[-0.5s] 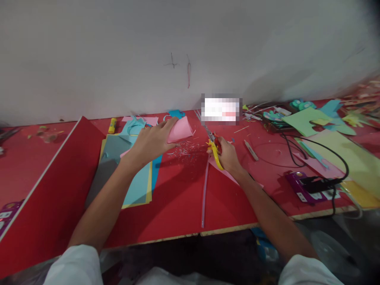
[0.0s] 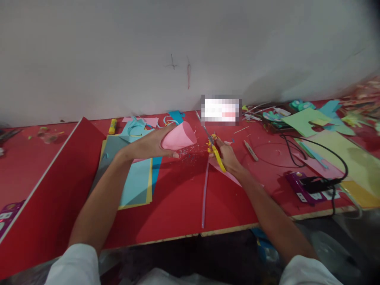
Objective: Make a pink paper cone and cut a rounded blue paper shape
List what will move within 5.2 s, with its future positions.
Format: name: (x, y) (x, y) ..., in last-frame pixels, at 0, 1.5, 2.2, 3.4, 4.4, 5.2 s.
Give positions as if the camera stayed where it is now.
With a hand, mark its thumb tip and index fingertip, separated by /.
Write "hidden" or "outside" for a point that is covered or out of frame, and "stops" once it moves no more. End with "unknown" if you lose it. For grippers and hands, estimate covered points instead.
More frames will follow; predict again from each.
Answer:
pink paper cone: (176, 139) (172, 146) (171, 149) (172, 131) (172, 152) (149, 113)
scissors with red and yellow handles: hidden (207, 149) (207, 150) (211, 143) (206, 152) (194, 156)
left hand: (181, 156)/(180, 124) (174, 163)/(184, 139) (169, 167)/(185, 147) (183, 141)/(177, 118) (171, 168)/(184, 145) (159, 126)/(145, 105)

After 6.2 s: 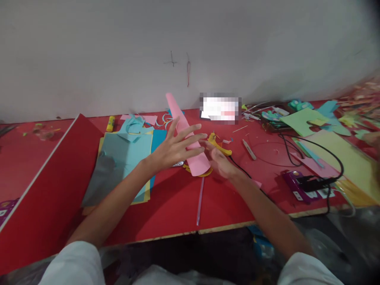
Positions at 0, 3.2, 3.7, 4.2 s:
pink paper cone: (188, 138) (176, 100) (149, 112) (156, 117)
scissors with red and yellow handles: (185, 165) (185, 165) (190, 161) (206, 144)
left hand: (191, 149)/(205, 153) (187, 107)/(174, 94) (142, 94)/(145, 102) (145, 98)/(153, 105)
right hand: (209, 148)/(193, 143) (191, 164)/(192, 158) (196, 162)/(197, 157) (197, 152)/(208, 148)

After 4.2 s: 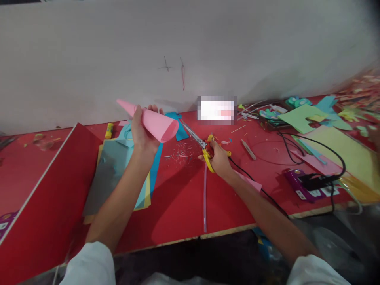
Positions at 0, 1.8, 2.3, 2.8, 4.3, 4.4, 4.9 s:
pink paper cone: (153, 123) (176, 135) (175, 135) (174, 138) (173, 147) (172, 147) (172, 152)
left hand: (140, 105)/(149, 111) (171, 140)/(174, 119) (172, 143)/(173, 121) (170, 151)/(174, 125) (174, 171)/(181, 136) (173, 171)/(181, 138) (172, 174)/(180, 146)

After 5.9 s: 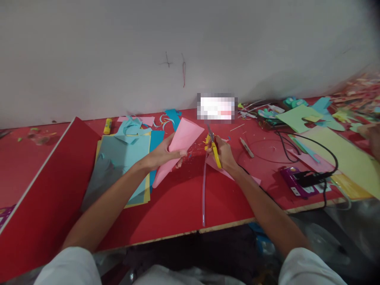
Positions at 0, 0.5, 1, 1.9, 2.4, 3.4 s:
pink paper cone: (179, 144) (176, 128) (178, 126) (180, 132) (171, 145) (146, 106)
scissors with red and yellow handles: (213, 142) (210, 142) (211, 142) (213, 141) (205, 146) (175, 171)
left hand: (187, 154)/(186, 147) (186, 143)/(174, 119) (174, 138)/(172, 115) (184, 148)/(179, 123) (170, 157)/(170, 159) (158, 130)/(152, 111)

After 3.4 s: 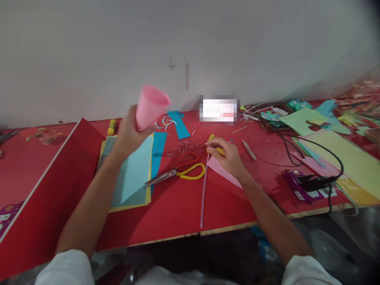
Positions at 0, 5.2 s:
pink paper cone: (150, 108) (165, 117)
left hand: (161, 131)/(155, 113) (149, 124)/(148, 123)
right hand: (207, 150)/(204, 147) (189, 166)/(185, 163)

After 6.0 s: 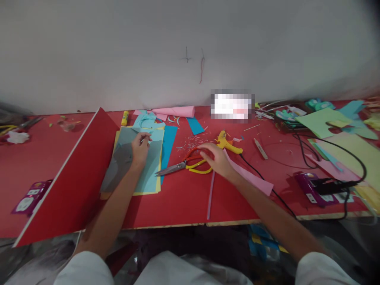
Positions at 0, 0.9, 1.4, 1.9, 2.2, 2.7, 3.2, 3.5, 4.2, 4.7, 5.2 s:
pink paper cone: (177, 112) (186, 124) (189, 137) (191, 139) (190, 138) (187, 139) (188, 127) stops
left hand: (150, 135)/(151, 135) (156, 134)/(153, 133) (158, 135)/(153, 138) (160, 136)/(160, 139) (158, 136)/(157, 139) (156, 135)/(153, 140) (147, 133)/(144, 137) (145, 133)/(143, 136) (165, 149)/(166, 139) (163, 150)/(167, 138) (163, 152)/(171, 144)
right hand: (201, 151)/(197, 147) (206, 121)/(209, 117) (212, 137)/(217, 132) (211, 137)/(216, 129) (211, 137)/(215, 128) (207, 140)/(211, 129) (208, 141)/(207, 130) (205, 142)/(204, 139) (192, 167)/(193, 164) (195, 164)/(195, 163) (196, 164)/(195, 162)

